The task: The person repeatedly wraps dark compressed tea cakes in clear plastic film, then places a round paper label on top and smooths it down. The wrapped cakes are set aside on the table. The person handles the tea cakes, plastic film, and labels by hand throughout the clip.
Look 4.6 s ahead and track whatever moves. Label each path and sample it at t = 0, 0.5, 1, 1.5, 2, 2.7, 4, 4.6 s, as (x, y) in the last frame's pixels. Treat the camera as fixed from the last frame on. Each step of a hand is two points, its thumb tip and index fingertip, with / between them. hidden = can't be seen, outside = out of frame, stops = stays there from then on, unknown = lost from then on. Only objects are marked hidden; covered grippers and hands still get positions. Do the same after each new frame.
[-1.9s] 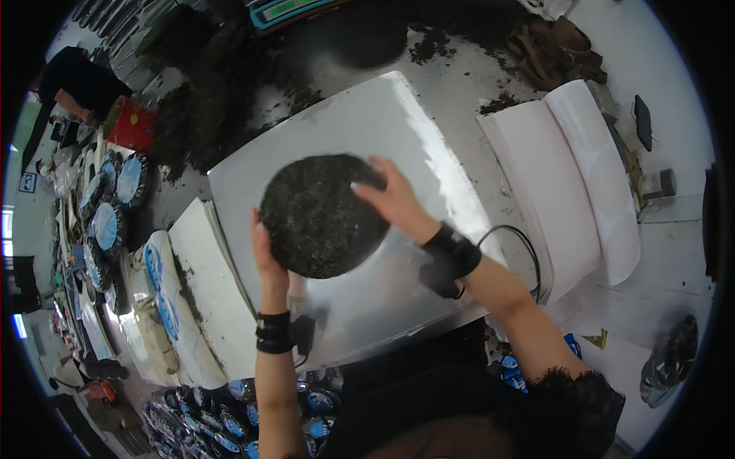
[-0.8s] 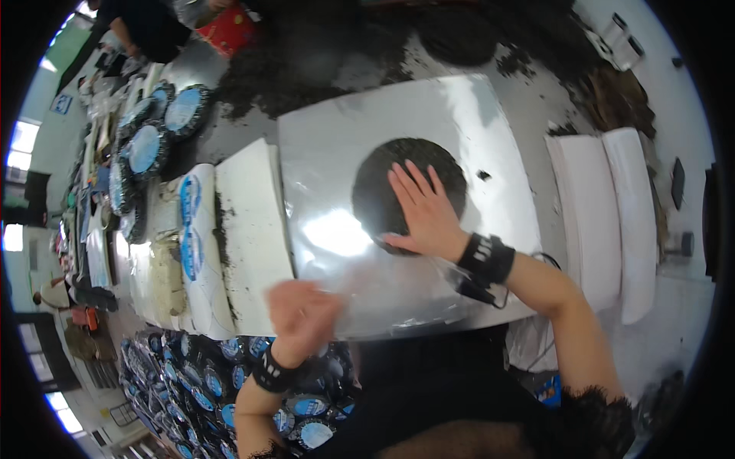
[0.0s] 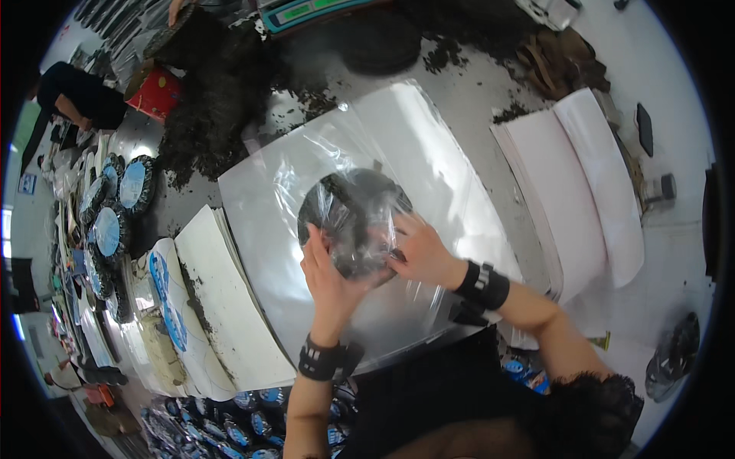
round blue label: hidden hidden hidden hidden (634, 238) (621, 239) (654, 257) (371, 213)
left hand: (375, 264)/(330, 231) (377, 260)/(338, 209) (367, 243)/(354, 223) (381, 251)/(355, 206) (379, 225)/(363, 189) (369, 222)/(355, 187) (378, 224)/(362, 187) (392, 234)/(385, 208)
right hand: (385, 265)/(372, 224) (353, 250)/(349, 208) (356, 212)/(363, 195) (367, 242)/(367, 231) (563, 198)/(576, 201) (612, 258)/(616, 253) (645, 276)/(651, 271) (388, 247)/(384, 190)

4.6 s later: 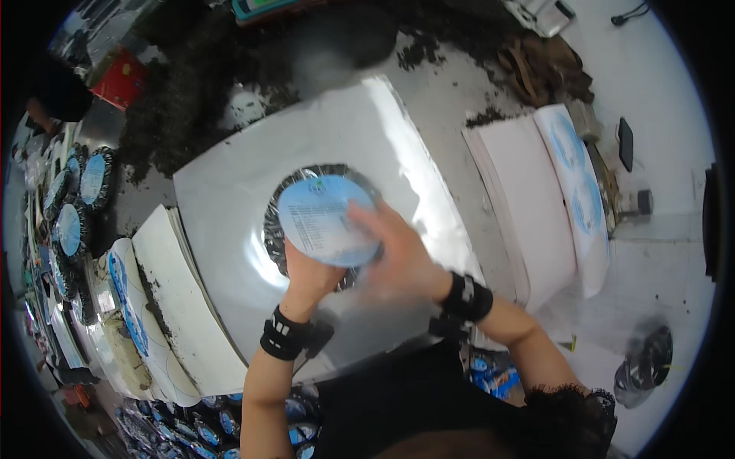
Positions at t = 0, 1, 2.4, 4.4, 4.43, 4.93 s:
dark round tea cake: (325, 227) (75, 221) hidden hidden hidden hidden
dark round tea cake: hidden (274, 81) (285, 267) (332, 251) (333, 251) (347, 238)
clear plastic film sheet: (325, 227) (75, 221) hidden hidden hidden hidden
round blue label: (328, 219) (72, 222) hidden hidden hidden hidden
backing sheet of blue labels: (578, 197) (578, 197) (578, 197) (578, 197) (578, 197) (579, 180)
left hand: (351, 241)/(344, 213) (109, 273)/(117, 267) (319, 312)/(271, 282) (332, 250)/(311, 207) (332, 250)/(310, 206) (327, 245)/(310, 211)
right hand: (345, 258)/(343, 195) (302, 69)/(334, 58) (327, 275)/(309, 221) (326, 263)/(322, 236) (327, 264)/(324, 241) (569, 217)/(577, 210)

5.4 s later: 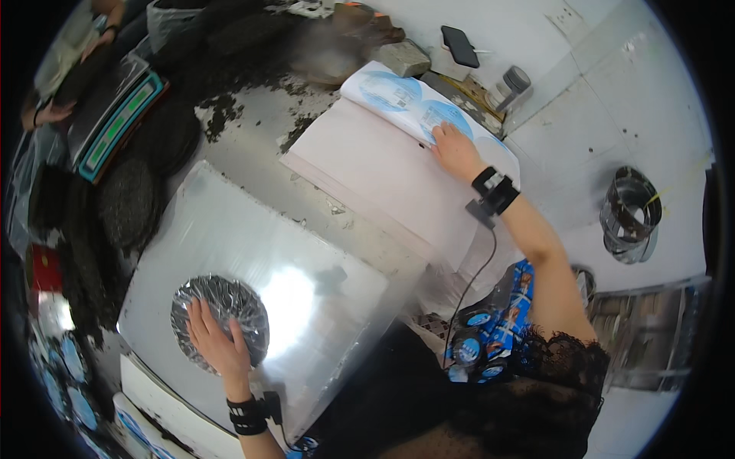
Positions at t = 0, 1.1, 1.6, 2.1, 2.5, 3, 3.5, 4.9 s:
dark round tea cake: (219, 324) (207, 330) (184, 338) (203, 348) hidden (52, 371) stops
dark round tea cake: (129, 203) (129, 203) (129, 203) (129, 203) (141, 205) (216, 326) (218, 325) (215, 330)
clear plastic film sheet: (219, 324) (207, 330) (184, 338) (203, 348) hidden (52, 371) stops
round blue label: (446, 123) (189, 284) (164, 346) (201, 350) hidden hidden hidden hidden
backing sheet of blue labels: (436, 120) (424, 130) stops
left hand: (229, 319)/(200, 299) (239, 319)/(209, 302) (187, 355)/(175, 323) (209, 358)/(209, 353) (142, 407)/(144, 397) (212, 338)/(180, 335) (281, 432)/(275, 430) (249, 337)/(209, 322)
right hand: (433, 143)/(440, 132) (266, 295)/(242, 261) (206, 344)/(178, 305) (194, 257)/(187, 229) (170, 188)/(176, 172) (238, 343)/(209, 304) (253, 363)/(213, 328) (232, 348)/(213, 328)

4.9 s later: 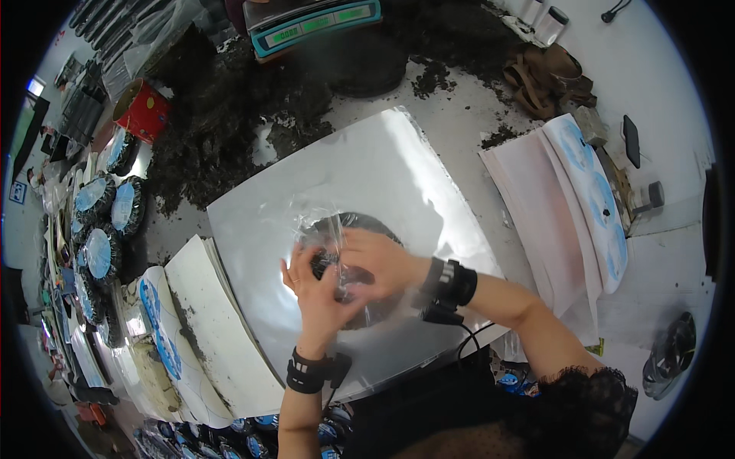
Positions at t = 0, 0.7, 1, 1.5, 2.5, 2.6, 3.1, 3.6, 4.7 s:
dark round tea cake: (349, 270) (351, 271) (351, 270) (349, 272) (350, 271) (348, 275) (358, 272) (349, 272) (334, 275)
clear plastic film sheet: (345, 255) (349, 267) (348, 269) (345, 275) (349, 270) (347, 274) (358, 272) (348, 272) (334, 275)
round blue label: hidden hidden (577, 149) (581, 151) (446, 179) (359, 254) (345, 270) (355, 272) (332, 276)
backing sheet of blue labels: (593, 197) (593, 197) (593, 197) (599, 188) (593, 199) (593, 199) (593, 199) (593, 199) (585, 179)
left hand: (364, 290)/(336, 257) (346, 273)/(327, 248) (368, 286)/(346, 245) (363, 285)/(345, 253) (369, 277)/(347, 246) (375, 280)/(358, 250) (300, 283)/(293, 241) (339, 270)/(329, 244) (576, 181)/(575, 177)
right hand: (351, 295)/(344, 266) (342, 277)/(340, 236) (365, 285)/(363, 274) (563, 164)/(571, 156) (435, 233)/(437, 196) (378, 302)/(373, 243) (331, 286)/(321, 242) (525, 223)/(552, 193) (591, 173)/(583, 180)

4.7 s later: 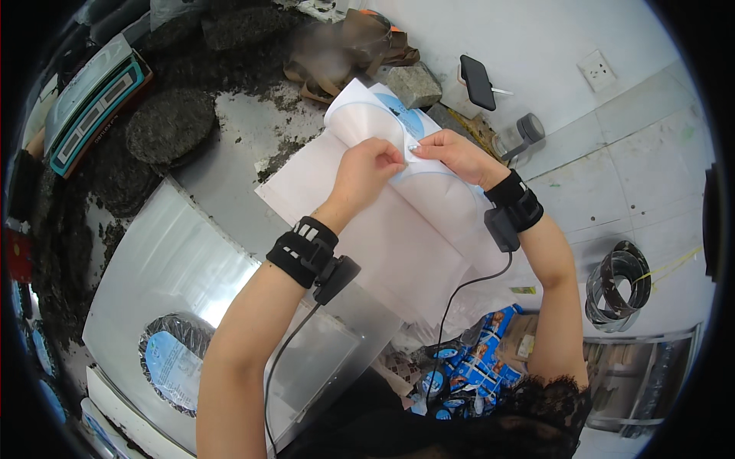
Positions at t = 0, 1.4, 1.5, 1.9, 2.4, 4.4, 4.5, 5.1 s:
small torn label strip: (409, 158) (292, 297) (274, 348) (235, 382) (239, 411) (217, 380) (218, 379) (215, 372)
backing sheet of blue labels: (413, 155) (436, 167) stops
left hand: (395, 166)/(393, 162) (296, 309)/(296, 303) (272, 335)/(271, 324) (225, 373)/(230, 357) (234, 413)/(238, 389) (222, 402)/(220, 411) (222, 402)/(219, 410) (220, 383)/(217, 404)
right hand: (415, 149)/(409, 160) (323, 330)/(318, 326) (291, 362)/(283, 367) (258, 387)/(244, 402) (247, 429)/(239, 435) (223, 369)/(213, 362) (223, 368)/(213, 361) (218, 364)/(213, 352)

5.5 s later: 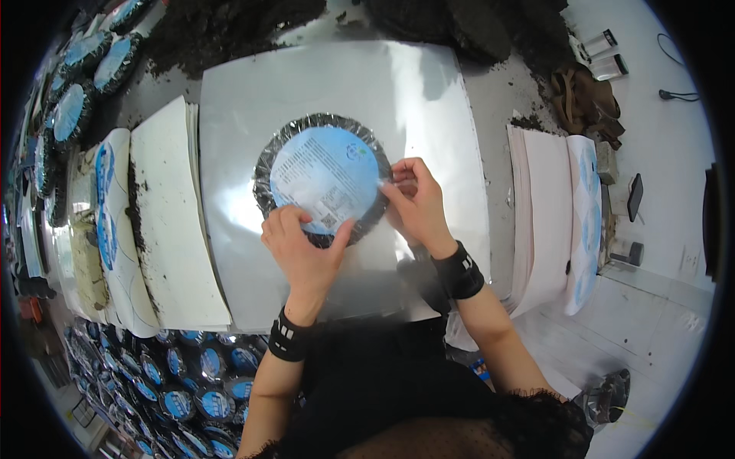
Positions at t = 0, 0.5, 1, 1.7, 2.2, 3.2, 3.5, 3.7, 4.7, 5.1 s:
dark round tea cake: hidden hidden (469, 16) (348, 162) (350, 163) (351, 176) (352, 179) (352, 182) stops
clear plastic film sheet: hidden hidden (345, 176) (345, 176) (334, 197) (341, 176) (336, 168) (338, 184) (321, 181) (316, 173)
left hand: (344, 222)/(315, 222) (277, 225)/(264, 214) (217, 180)/(219, 169) (318, 184)/(282, 145) (260, 315)/(257, 307) (359, 214)/(328, 161) (361, 218)/(337, 156) (367, 206)/(335, 147) (371, 198)/(358, 144) (360, 185)/(354, 136)
right hand: (375, 190)/(395, 166) (370, 188)/(379, 164) (475, 57)/(481, 24) (379, 164)/(415, 122) (328, 217)/(332, 153) (361, 215)/(373, 171) (351, 185)/(363, 155) (341, 192)/(351, 158) (506, 216)/(512, 210) (560, 287)/(571, 279)

